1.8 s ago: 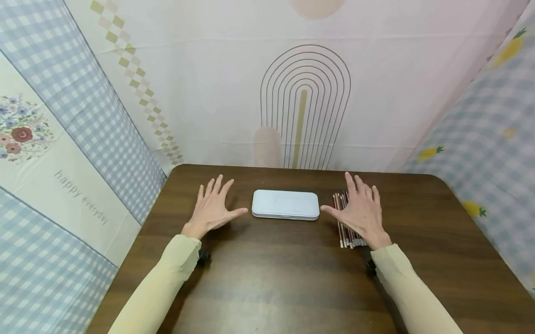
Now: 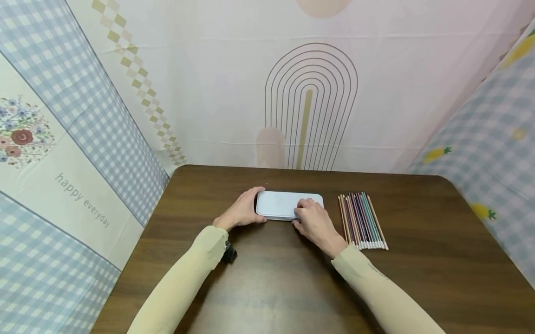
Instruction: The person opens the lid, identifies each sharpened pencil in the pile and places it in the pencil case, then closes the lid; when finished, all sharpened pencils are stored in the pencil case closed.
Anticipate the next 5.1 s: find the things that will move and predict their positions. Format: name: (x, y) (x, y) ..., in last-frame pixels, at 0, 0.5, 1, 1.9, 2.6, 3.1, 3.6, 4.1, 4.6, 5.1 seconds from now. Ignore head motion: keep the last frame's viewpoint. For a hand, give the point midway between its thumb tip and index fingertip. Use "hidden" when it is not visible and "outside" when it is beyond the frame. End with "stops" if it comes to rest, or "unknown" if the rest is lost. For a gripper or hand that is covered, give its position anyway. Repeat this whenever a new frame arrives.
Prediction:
pale blue pencil case: (289, 206) (290, 206) (290, 206) (290, 206) (290, 205) (290, 205) (289, 204) (289, 203) (289, 198) (290, 194)
right hand: (297, 219) (299, 217) (300, 218) (297, 217) (301, 213) (301, 211) (299, 204) (298, 191) (297, 178) (297, 173)

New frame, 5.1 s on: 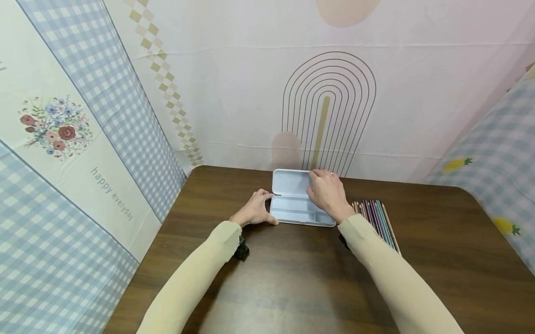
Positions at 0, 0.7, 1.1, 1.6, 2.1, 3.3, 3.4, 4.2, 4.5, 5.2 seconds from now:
right hand: (311, 178) (307, 179) (309, 179) (326, 193) (363, 209) (398, 241) stops

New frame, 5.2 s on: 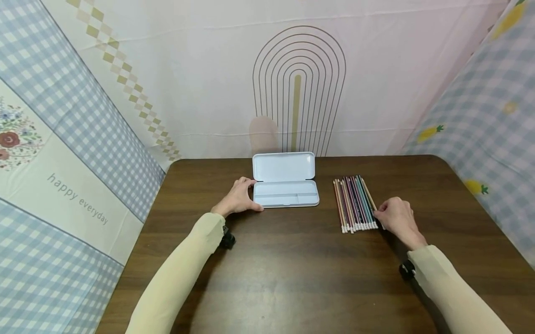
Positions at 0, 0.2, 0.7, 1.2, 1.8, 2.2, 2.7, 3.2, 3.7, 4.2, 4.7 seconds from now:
yellow pencil: (373, 202) (373, 203) (376, 200) (375, 191) (345, 190) (324, 187) (300, 187) (287, 189) (284, 191) stops
right hand: (378, 215) (377, 216) (380, 215) (383, 208) (363, 203) (341, 198) (318, 190) (305, 189) (301, 190) stops

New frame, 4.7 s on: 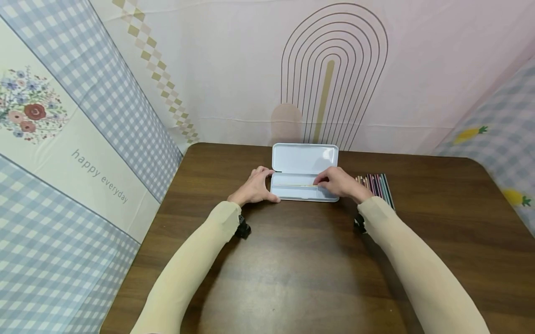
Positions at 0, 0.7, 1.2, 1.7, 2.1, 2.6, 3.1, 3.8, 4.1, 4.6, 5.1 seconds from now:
dark striped pencil: hidden hidden hidden hidden hidden hidden hidden hidden (401, 203) (413, 203) (422, 203)
right hand: (319, 186) (319, 185) (318, 185) (317, 182) (323, 179) (347, 186) (379, 198) (391, 213) (392, 216) stops

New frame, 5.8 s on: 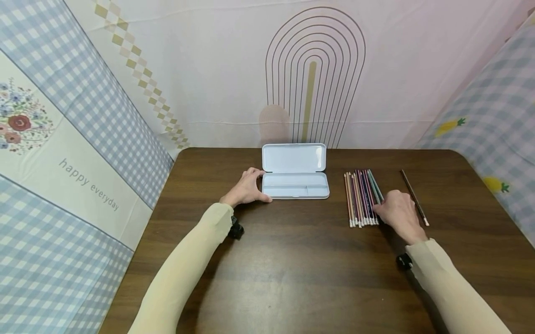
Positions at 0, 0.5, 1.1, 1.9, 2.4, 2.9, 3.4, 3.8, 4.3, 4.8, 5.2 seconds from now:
teal pencil: (376, 193) (375, 188) (357, 178) (322, 172) (305, 175) (295, 181) (291, 182) stops
right hand: (381, 211) (380, 207) (370, 196) (343, 186) (326, 182) (315, 183) (312, 182) (311, 183) (308, 183) (309, 183) (308, 178)

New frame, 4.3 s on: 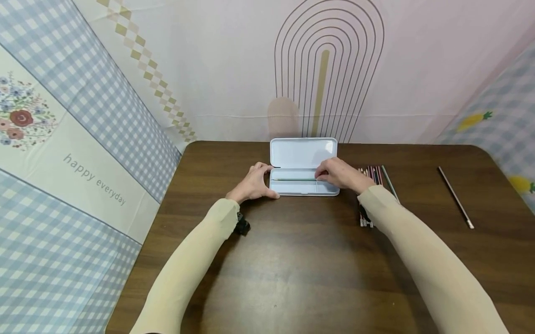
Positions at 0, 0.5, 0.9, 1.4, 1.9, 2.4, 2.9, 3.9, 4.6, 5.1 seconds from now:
right hand: (318, 179) (319, 179) (319, 174) (345, 174) (375, 186) (381, 201) (382, 207) (383, 212) (385, 212) (382, 208)

